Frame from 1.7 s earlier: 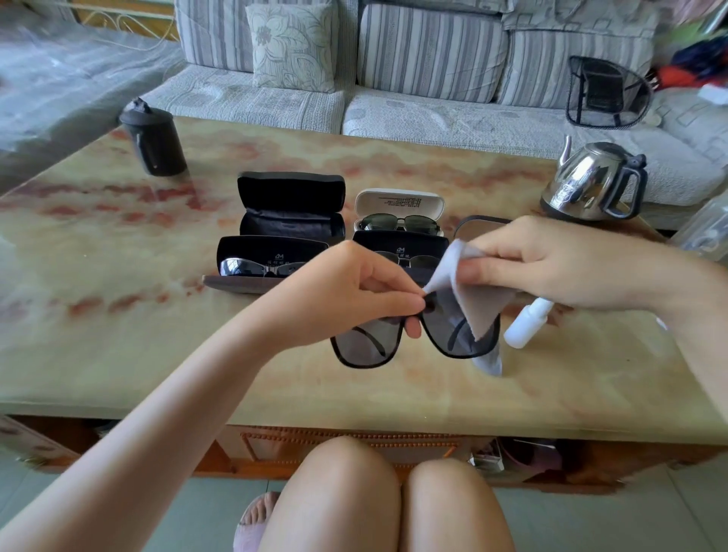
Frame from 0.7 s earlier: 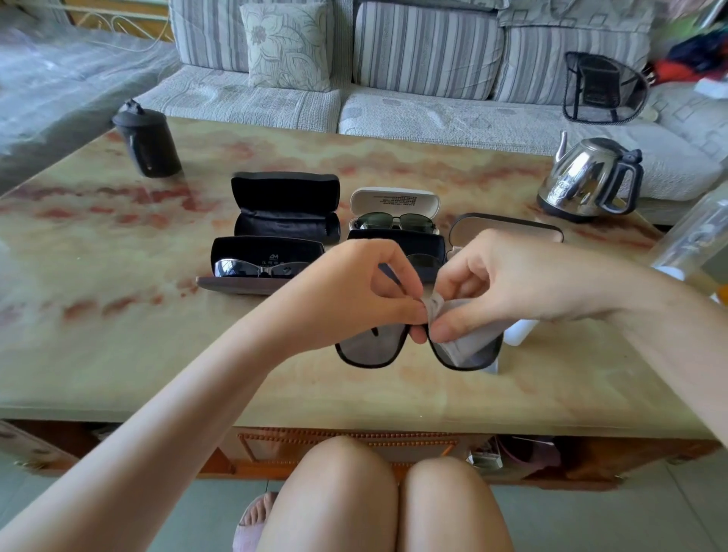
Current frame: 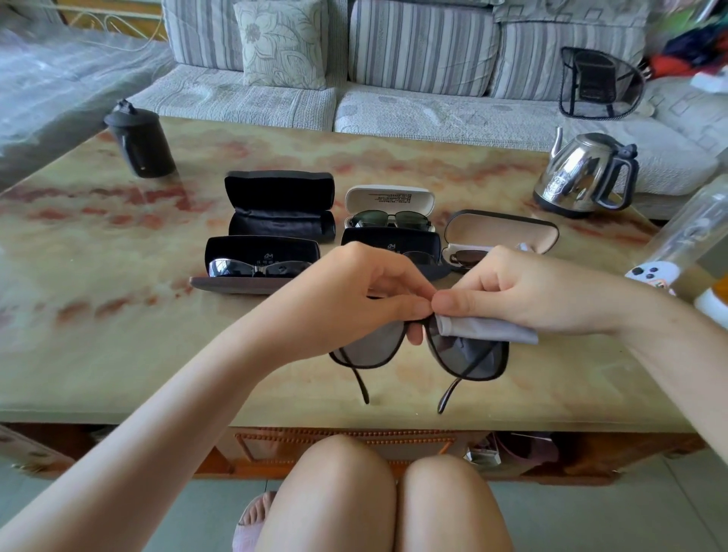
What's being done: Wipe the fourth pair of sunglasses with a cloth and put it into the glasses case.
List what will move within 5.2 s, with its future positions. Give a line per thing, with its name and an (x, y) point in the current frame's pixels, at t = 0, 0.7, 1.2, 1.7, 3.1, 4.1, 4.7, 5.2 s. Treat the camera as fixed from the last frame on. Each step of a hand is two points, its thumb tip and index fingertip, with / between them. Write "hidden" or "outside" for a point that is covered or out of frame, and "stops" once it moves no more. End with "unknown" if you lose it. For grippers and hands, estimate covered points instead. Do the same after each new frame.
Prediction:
large black-framed sunglasses: (419, 336) (425, 341) (417, 333) (425, 349) (441, 320) (431, 325) (419, 318) (407, 318)
pale lavender cleaning cloth: (478, 328) (471, 339) (483, 322) (469, 345) (475, 310) (476, 313) (503, 288) (469, 253)
left hand: (436, 308)/(445, 310) (437, 312)/(456, 273) (433, 307)/(448, 278) (435, 320)/(455, 287) (420, 359)/(437, 284) (406, 361)/(425, 287) (402, 353)/(412, 307) (400, 298)/(415, 340)
right hand: (418, 298)/(489, 355) (426, 355)/(434, 346) (470, 327)/(462, 337) (427, 354)/(427, 355) (442, 309)/(444, 327) (434, 296)/(473, 335) (494, 253)/(473, 313) (475, 231)/(461, 279)

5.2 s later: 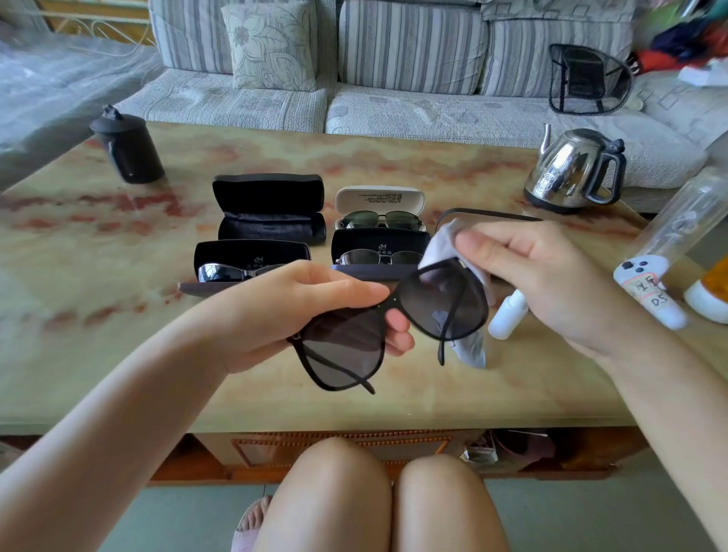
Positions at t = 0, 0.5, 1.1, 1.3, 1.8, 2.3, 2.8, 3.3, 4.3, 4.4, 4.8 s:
large black-framed sunglasses: (391, 319) (369, 324) (372, 322) (363, 295) (366, 292) (374, 306) (387, 313) (375, 314) (386, 316) stops
pale lavender cleaning cloth: (453, 253) (399, 291) (411, 286) (469, 314) (441, 330) (448, 270) (443, 281) (444, 293) (420, 256) (416, 255) (431, 273)
left hand: (384, 299)/(400, 341) (370, 291)/(388, 325) (368, 291)/(393, 330) (349, 286)/(376, 320) (348, 283)/(382, 305) (358, 297)/(391, 320) (372, 302)/(400, 330) (361, 297)/(386, 334) (373, 301)/(395, 332) stops
right hand: (457, 231)/(447, 279) (417, 306)/(378, 272) (431, 306)/(396, 272) (484, 305)/(455, 329) (458, 319)/(432, 334) (472, 272)/(430, 275) (433, 242)/(432, 312) (437, 258)/(425, 306) (395, 229)/(419, 277) (398, 224)/(405, 272) (412, 274)/(399, 279)

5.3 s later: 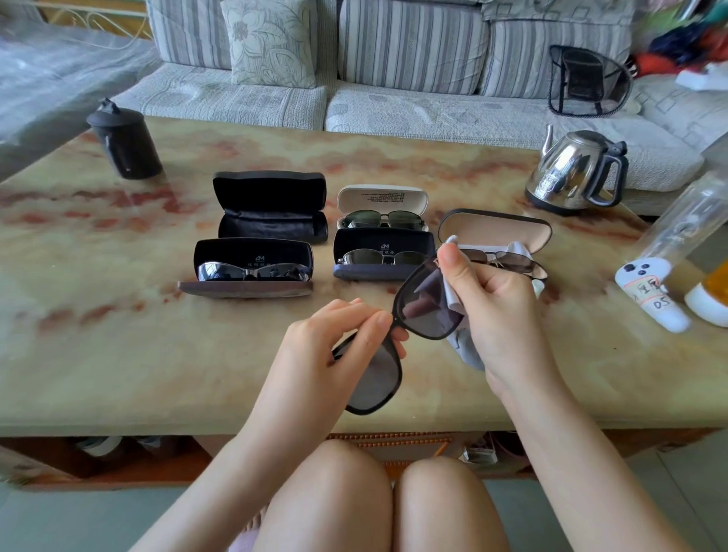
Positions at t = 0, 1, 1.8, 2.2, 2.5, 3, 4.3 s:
large black-framed sunglasses: (398, 330) (379, 302) (380, 307) (382, 310) (379, 313) (388, 308) (385, 310)
pale lavender cleaning cloth: (453, 285) (466, 253) (413, 284) (411, 288) (397, 295) (435, 270) (417, 312)
left hand: (384, 315)/(406, 347) (363, 278)/(392, 319) (376, 281)/(392, 318) (376, 287)/(396, 319) (377, 279)/(389, 319) (373, 282)/(394, 322) (379, 282)/(401, 323)
right hand: (448, 243)/(444, 315) (478, 231)/(476, 220) (414, 262)/(416, 268) (413, 265)/(406, 258) (400, 271)/(393, 270) (438, 242)/(430, 243) (418, 281)/(412, 281)

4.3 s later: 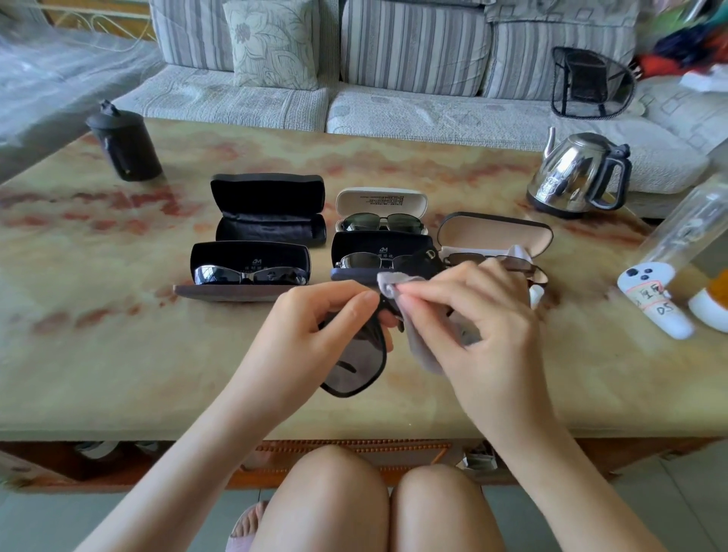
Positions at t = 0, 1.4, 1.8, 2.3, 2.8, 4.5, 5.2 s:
large black-framed sunglasses: (379, 316) (386, 313) (385, 312) (380, 312) (378, 313) (376, 294) (364, 290)
pale lavender cleaning cloth: (412, 319) (416, 334) (438, 282) (392, 290) (394, 289) (376, 331) (382, 338)
left hand: (373, 288)/(395, 330) (372, 287)/(395, 326) (371, 288)/(396, 325) (368, 290)/(391, 324) (366, 291)/(392, 324) (359, 288)/(399, 293) (349, 285)/(392, 282)
right hand: (413, 288)/(407, 287) (419, 309)/(414, 311) (441, 254)/(436, 258) (396, 267)/(389, 269) (387, 257)/(384, 258) (379, 324)/(379, 326) (385, 311)/(381, 320)

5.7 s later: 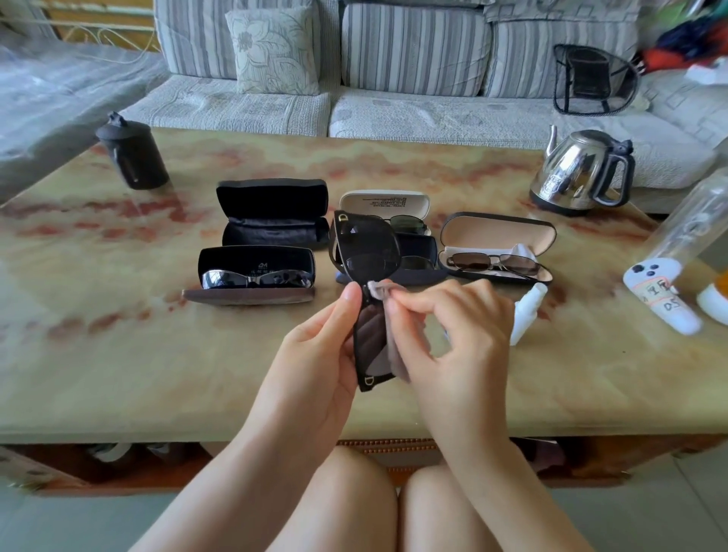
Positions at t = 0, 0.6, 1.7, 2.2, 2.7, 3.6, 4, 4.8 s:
large black-framed sunglasses: (371, 296) (376, 304) (378, 302) (374, 298) (372, 299) (372, 305) (357, 282) (380, 300)
pale lavender cleaning cloth: (390, 326) (391, 322) (407, 329) (447, 335) (405, 354) (408, 349) (410, 337) (410, 337)
left hand: (358, 285)/(399, 292) (364, 291)/(408, 301) (362, 291)/(405, 298) (355, 284)/(395, 286) (348, 283)/(390, 284) (355, 291)/(395, 297) (341, 267)/(376, 292) (370, 282)/(387, 321)
right hand: (397, 294)/(397, 307) (396, 292)/(398, 304) (413, 305)/(414, 321) (457, 311)/(447, 314) (412, 338)/(409, 350) (415, 322)/(414, 332) (433, 309)/(423, 296) (444, 230)/(418, 240)

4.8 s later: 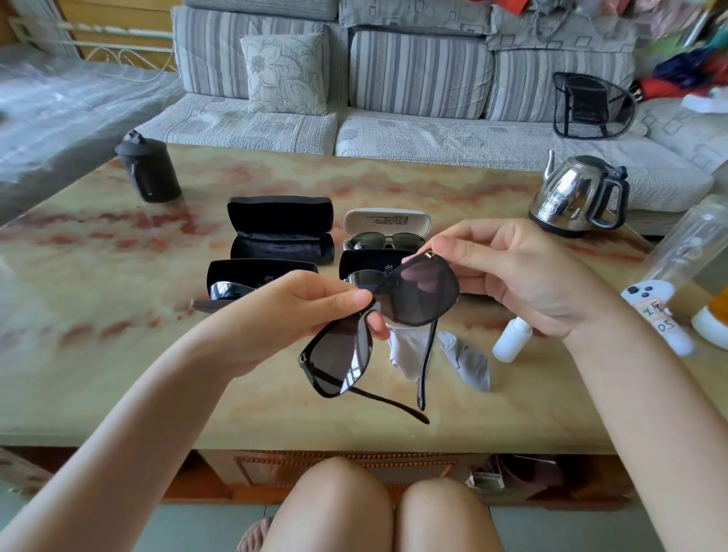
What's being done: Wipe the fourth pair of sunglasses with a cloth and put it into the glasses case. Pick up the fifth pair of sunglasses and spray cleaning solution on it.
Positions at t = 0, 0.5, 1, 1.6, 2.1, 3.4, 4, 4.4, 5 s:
large black-framed sunglasses: (380, 314) (375, 307) (386, 287) (322, 296) (272, 261) (255, 226) (266, 225) stops
left hand: (371, 297)/(386, 334) (379, 289)/(390, 316) (279, 271)/(312, 279) (275, 279)/(311, 280) (251, 261)/(281, 253) (233, 229)/(236, 226) (224, 229)/(226, 227) (296, 229)/(306, 224) (343, 244)/(353, 228)
right hand: (440, 251)/(417, 258) (439, 253)/(422, 261) (467, 262)/(438, 265) (427, 289)/(409, 286) (388, 266)/(375, 265) (323, 235)/(326, 229) (347, 226)/(337, 230) (399, 234)/(391, 233) (397, 223)/(390, 224)

